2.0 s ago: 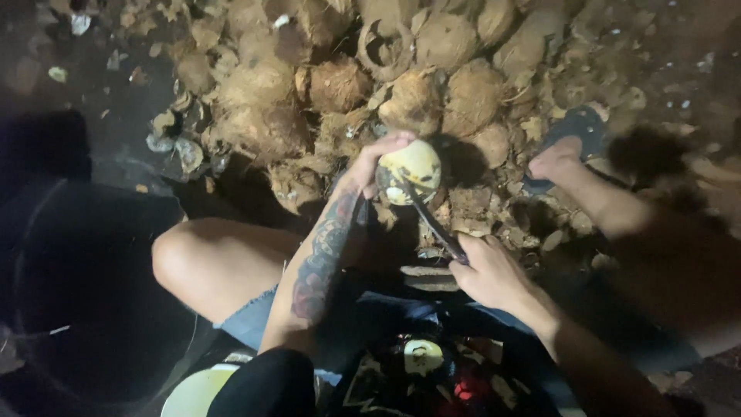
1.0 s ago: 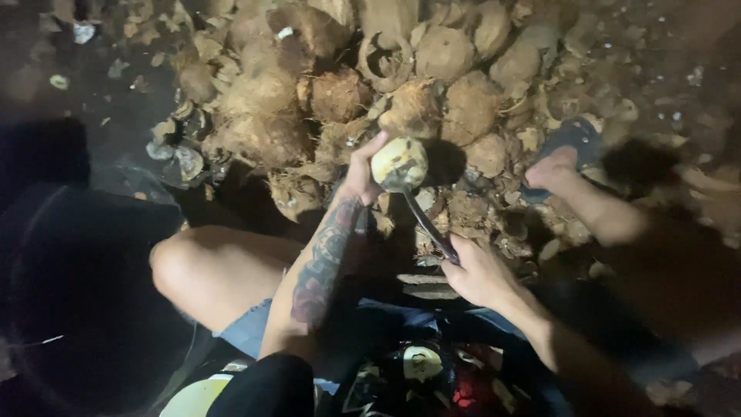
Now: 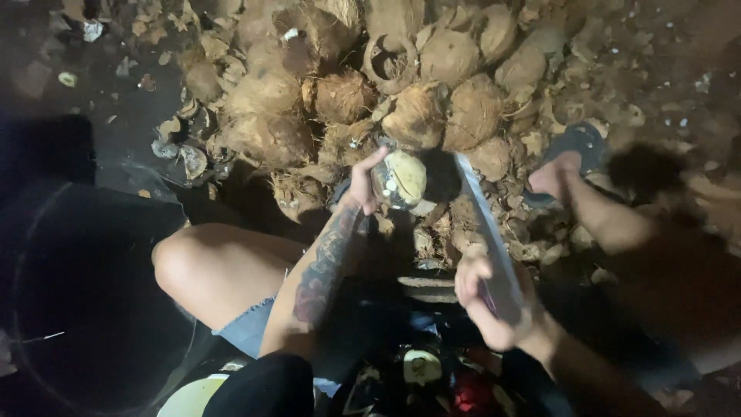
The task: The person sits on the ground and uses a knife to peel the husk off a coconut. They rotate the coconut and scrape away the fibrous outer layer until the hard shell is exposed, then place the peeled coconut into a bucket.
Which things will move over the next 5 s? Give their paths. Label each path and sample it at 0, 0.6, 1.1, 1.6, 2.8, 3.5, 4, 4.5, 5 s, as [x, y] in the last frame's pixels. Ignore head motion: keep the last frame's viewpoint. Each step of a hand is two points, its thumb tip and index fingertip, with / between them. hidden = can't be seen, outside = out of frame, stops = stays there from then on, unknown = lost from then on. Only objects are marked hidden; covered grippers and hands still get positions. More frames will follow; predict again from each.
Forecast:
curved knife: [489, 241] [471, 241] [441, 223] [438, 224] [436, 221] [484, 218] [454, 224] [448, 219] [454, 243]
left hand: [375, 139]/[407, 147] [380, 138]/[401, 148] [384, 143]/[401, 149] [387, 139]/[402, 146] [384, 153]/[397, 153] [396, 175]/[408, 177] [393, 176]/[399, 182] [397, 176]/[407, 184] [396, 177]/[406, 187]
right hand: [458, 283]/[466, 295] [442, 277]/[455, 296] [448, 281]/[453, 292] [438, 257]/[442, 268] [446, 280]/[450, 281] [464, 273]/[470, 285] [467, 264]/[473, 265] stops

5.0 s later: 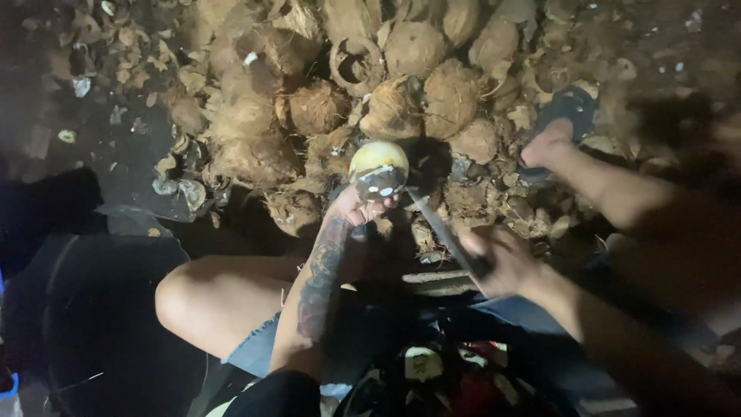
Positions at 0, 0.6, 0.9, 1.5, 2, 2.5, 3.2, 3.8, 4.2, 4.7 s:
curved knife: [446, 235] [480, 188] [430, 220] [434, 221] [448, 213] [449, 210] [480, 151] [462, 164] [459, 178] [444, 163]
dark-skinned coconut with white flesh: [379, 173] [392, 169] [386, 167] [387, 175] [387, 187] [382, 184] [395, 166] [384, 188] [400, 182] [420, 191]
left hand: [383, 177]/[394, 185] [387, 171]/[388, 158] [387, 176]/[389, 162] [383, 181]/[387, 171] [381, 187]/[394, 184] [376, 181]/[398, 176] [394, 170]/[380, 150] [388, 171]/[387, 155] [396, 180]/[396, 162] [421, 217]/[424, 200]
right hand: [462, 253]/[466, 256] [473, 242]/[478, 248] [472, 254]/[462, 231] [466, 253]/[466, 251] [492, 232]/[472, 206] [492, 224]/[474, 196] [464, 190]/[480, 177] [448, 201]/[445, 209] [431, 198]/[447, 222] [445, 202]/[442, 184]

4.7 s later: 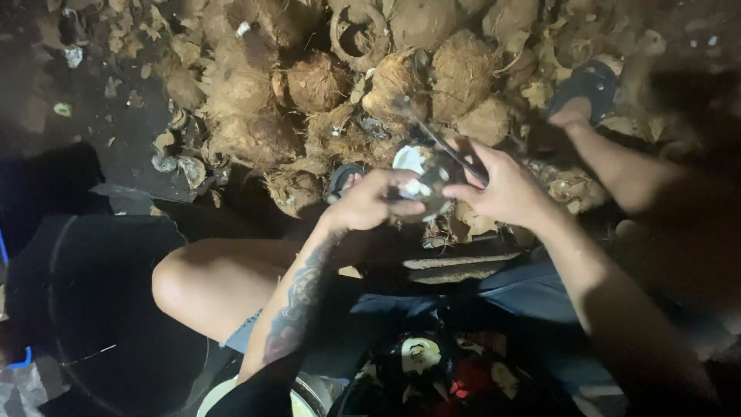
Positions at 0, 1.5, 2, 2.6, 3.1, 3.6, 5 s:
curved knife: [449, 151] [440, 198] [425, 198] [419, 199] [442, 214] [505, 121] [422, 195]
dark-skinned coconut with white flesh: [423, 181] [406, 196] [393, 198] [396, 197] [414, 186] [408, 199] [393, 172]
left hand: [423, 209]/[426, 190] [417, 208]/[427, 182] [416, 217]/[412, 165] [418, 207]/[418, 159] [437, 226]/[436, 178] [412, 228]/[416, 181] [385, 178]/[383, 149]
right hand: [449, 193]/[446, 173] [459, 204]/[465, 180] [446, 209]/[445, 188] [454, 209]/[448, 193] [450, 203]/[451, 186] [507, 160]/[512, 149] [441, 199]/[436, 186]

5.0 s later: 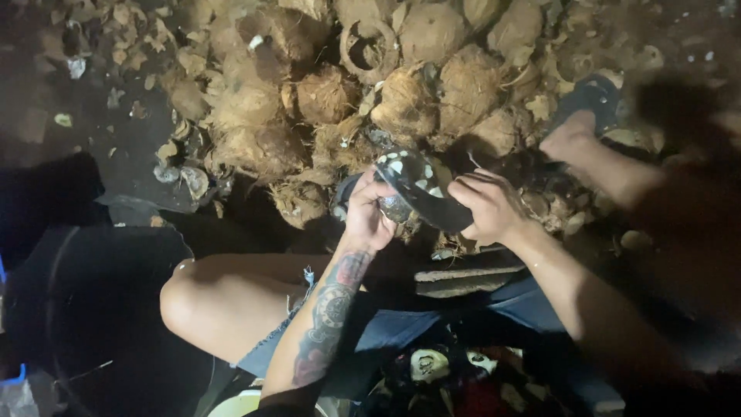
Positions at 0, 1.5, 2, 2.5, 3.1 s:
curved knife: [435, 206] [468, 196] [468, 196] hidden hidden
dark-skinned coconut with white flesh: [409, 183] [407, 163] [162, 262] [169, 302] [226, 267]
left hand: [401, 190]/[398, 160] [400, 166]/[401, 148] [128, 319]/[89, 311] [168, 393]/[163, 386] [120, 411]/[119, 410]
right hand: [455, 210]/[449, 197] [442, 124]/[432, 111] [215, 223]/[180, 203] [172, 286]/[164, 284] [251, 256]/[247, 258]

